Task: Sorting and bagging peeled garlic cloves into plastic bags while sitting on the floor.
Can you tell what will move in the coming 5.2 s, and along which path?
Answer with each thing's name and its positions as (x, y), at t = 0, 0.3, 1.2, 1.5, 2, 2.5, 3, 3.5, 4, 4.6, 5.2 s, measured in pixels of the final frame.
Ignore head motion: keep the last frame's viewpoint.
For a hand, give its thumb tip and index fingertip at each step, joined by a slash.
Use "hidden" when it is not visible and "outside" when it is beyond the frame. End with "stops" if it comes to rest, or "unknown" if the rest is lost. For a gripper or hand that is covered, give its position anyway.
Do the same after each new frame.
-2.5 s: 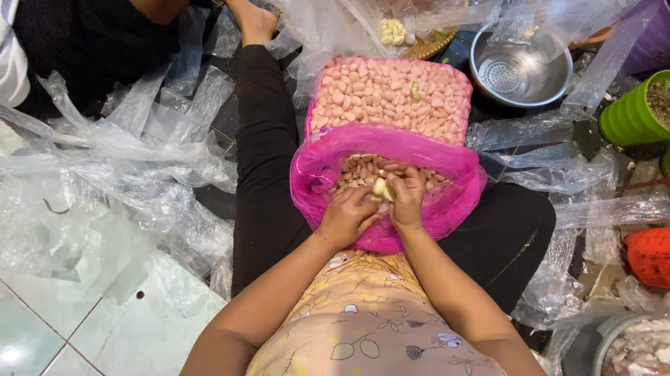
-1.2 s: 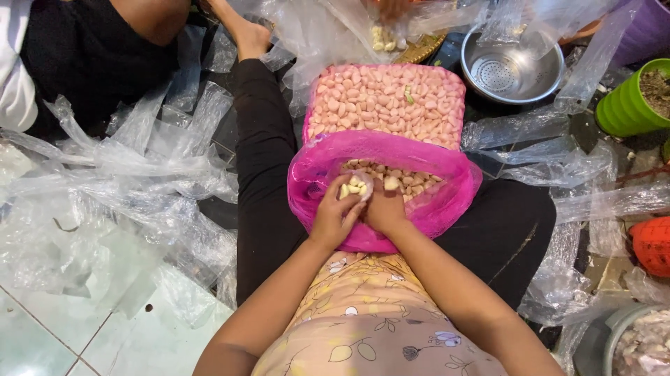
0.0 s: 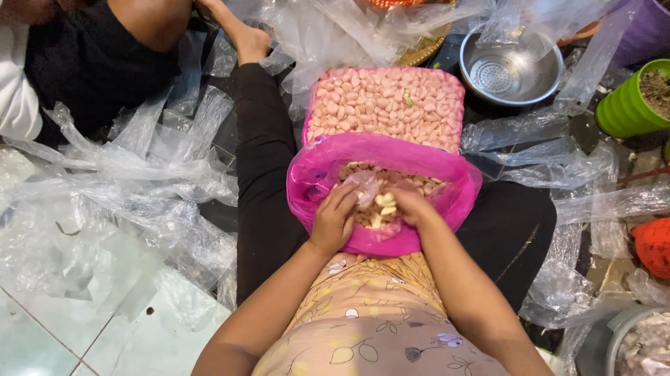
small clear plastic bag of garlic: (362, 188) (362, 195) (373, 199) (373, 203) (370, 201) (373, 203) (373, 203) (376, 201) (370, 190) (359, 197) (360, 197)
handful of peeled garlic cloves: (385, 204) (392, 193) (405, 185) (384, 185) (375, 194) (381, 187) (373, 203) (373, 197) (368, 186) hidden hidden
left hand: (357, 207)/(359, 199) (362, 214)/(363, 208) (368, 215)/(369, 209) (371, 216)/(372, 211) (372, 217)/(372, 214) (374, 219)/(372, 214) (371, 219)/(373, 214) (372, 217)/(374, 212) (367, 207)/(368, 206) (359, 212)/(361, 210) (363, 211)/(363, 208)
right hand: (376, 185)/(380, 185) (392, 169)/(393, 178) (411, 173)/(401, 171) (397, 167)/(392, 174) (389, 173)/(376, 173) (398, 164)/(392, 168) (393, 172)/(386, 167) (390, 166)/(386, 161) (369, 205)/(378, 200) (377, 216)/(379, 203) (392, 193)/(391, 183)

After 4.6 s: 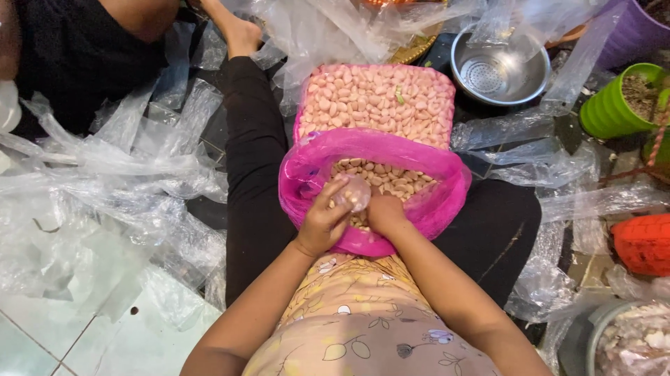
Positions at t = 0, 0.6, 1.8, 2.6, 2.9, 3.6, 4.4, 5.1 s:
small clear plastic bag of garlic: (352, 194) (351, 194) (359, 208) (399, 219) (375, 226) (346, 212) (355, 216) (359, 228)
left hand: (351, 209)/(353, 207) (355, 209)/(355, 205) (376, 237)/(365, 189) (364, 228)/(356, 239) (370, 219)/(357, 217) (324, 195)/(325, 210) (340, 214)/(343, 203) (349, 226)/(353, 215)
right hand: (368, 214)/(370, 201) (384, 190)/(383, 181) (349, 226)/(366, 225) (486, 198)/(486, 196) (383, 218)/(373, 224) (409, 217)/(407, 193) (360, 210)/(352, 199) (351, 210)/(356, 205)

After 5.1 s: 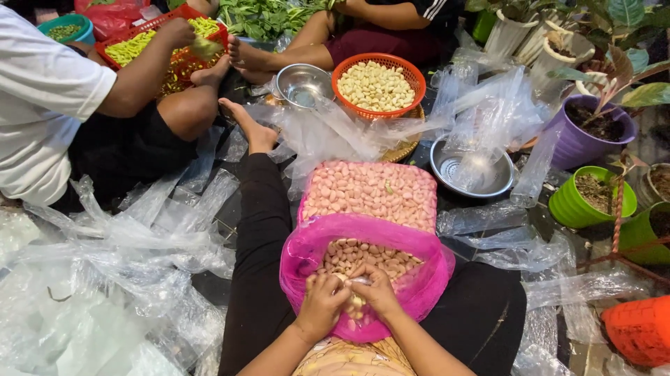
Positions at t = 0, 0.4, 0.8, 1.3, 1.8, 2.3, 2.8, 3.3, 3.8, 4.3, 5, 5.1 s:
small clear plastic bag of garlic: (354, 300) (350, 295) (355, 289) (352, 283) (354, 287) (354, 287) (346, 285) (398, 197) (356, 131) stops
empty clear plastic bag: hidden hidden hidden hidden hidden hidden hidden hidden hidden (562, 292) (402, 321) (386, 304)
left hand: (345, 299)/(349, 288) (340, 285)/(344, 283) (344, 290)/(354, 283) (340, 280)/(345, 272) (346, 279)/(349, 275) (342, 284)/(349, 277) (333, 274)/(334, 278) (327, 274)/(338, 280) (321, 274)/(335, 276) (328, 270)/(337, 275) (364, 278)/(400, 296) (379, 293)/(387, 285)
right hand: (347, 282)/(352, 278) (344, 284)/(341, 282) (350, 288)/(349, 275) (347, 280)/(344, 275) (353, 272)/(351, 273) (352, 273)/(354, 265) (337, 286)/(336, 281) (398, 187)/(387, 183) (503, 210)/(490, 200) (523, 364)/(551, 335) (386, 330)/(380, 327) (360, 348)/(357, 352)

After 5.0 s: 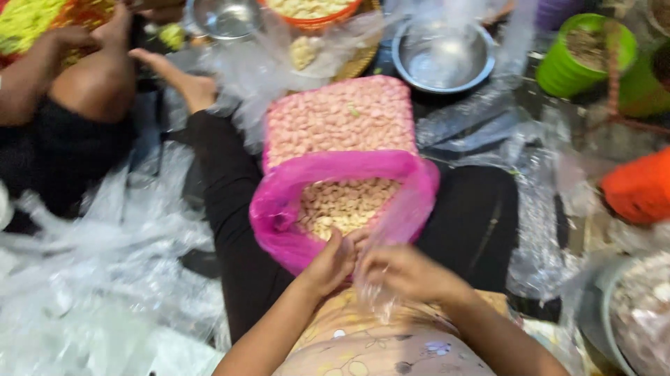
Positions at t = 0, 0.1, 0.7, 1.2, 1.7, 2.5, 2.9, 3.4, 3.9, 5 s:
empty clear plastic bag: (385, 256) (368, 243) (289, 183) (301, 211) (341, 210) (339, 216) (337, 222) (351, 230) (343, 235) (344, 237)
left hand: (334, 227)/(379, 231) (350, 240)/(361, 226) (326, 263)/(330, 251) (335, 234)/(328, 242) (354, 243)/(349, 243) (346, 242)/(345, 245) (337, 246)/(327, 237) (348, 250)/(350, 248) (343, 240)/(344, 229) (348, 265)/(350, 255)
right hand: (365, 275)/(359, 273) (345, 297)/(343, 301) (342, 237)/(343, 230) (351, 213)/(360, 216) (362, 228)/(362, 221) (358, 244)/(356, 224) (350, 230)/(354, 226) (362, 227)/(363, 221) (350, 234)/(345, 232) (335, 218)/(332, 205)

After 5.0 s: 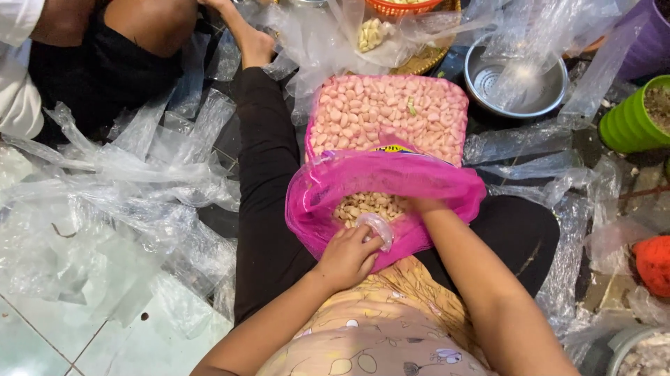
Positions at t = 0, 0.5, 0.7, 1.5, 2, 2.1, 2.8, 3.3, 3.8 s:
pink mesh sack of garlic: (384, 169) (389, 169) (389, 170) (398, 170) (391, 177) stops
empty clear plastic bag: (373, 229) (325, 186) (302, 158) (291, 123) (278, 159) (316, 182) (359, 197) (373, 220) (363, 223)
left hand: (375, 257)/(379, 248) (357, 220)/(344, 194) (352, 200)/(320, 163) (323, 133)/(318, 143) (332, 184)/(298, 161) (355, 197)/(342, 177) (356, 209)/(352, 208) (363, 228)/(366, 224) (358, 233)/(360, 227)
right hand: (369, 208)/(368, 193) (378, 269)/(373, 225) (392, 239)/(393, 204) (485, 135)/(486, 133) (444, 197)/(489, 179) (394, 232)/(397, 223) (356, 213)/(360, 195) (381, 188)/(377, 183) (364, 205)/(364, 183)

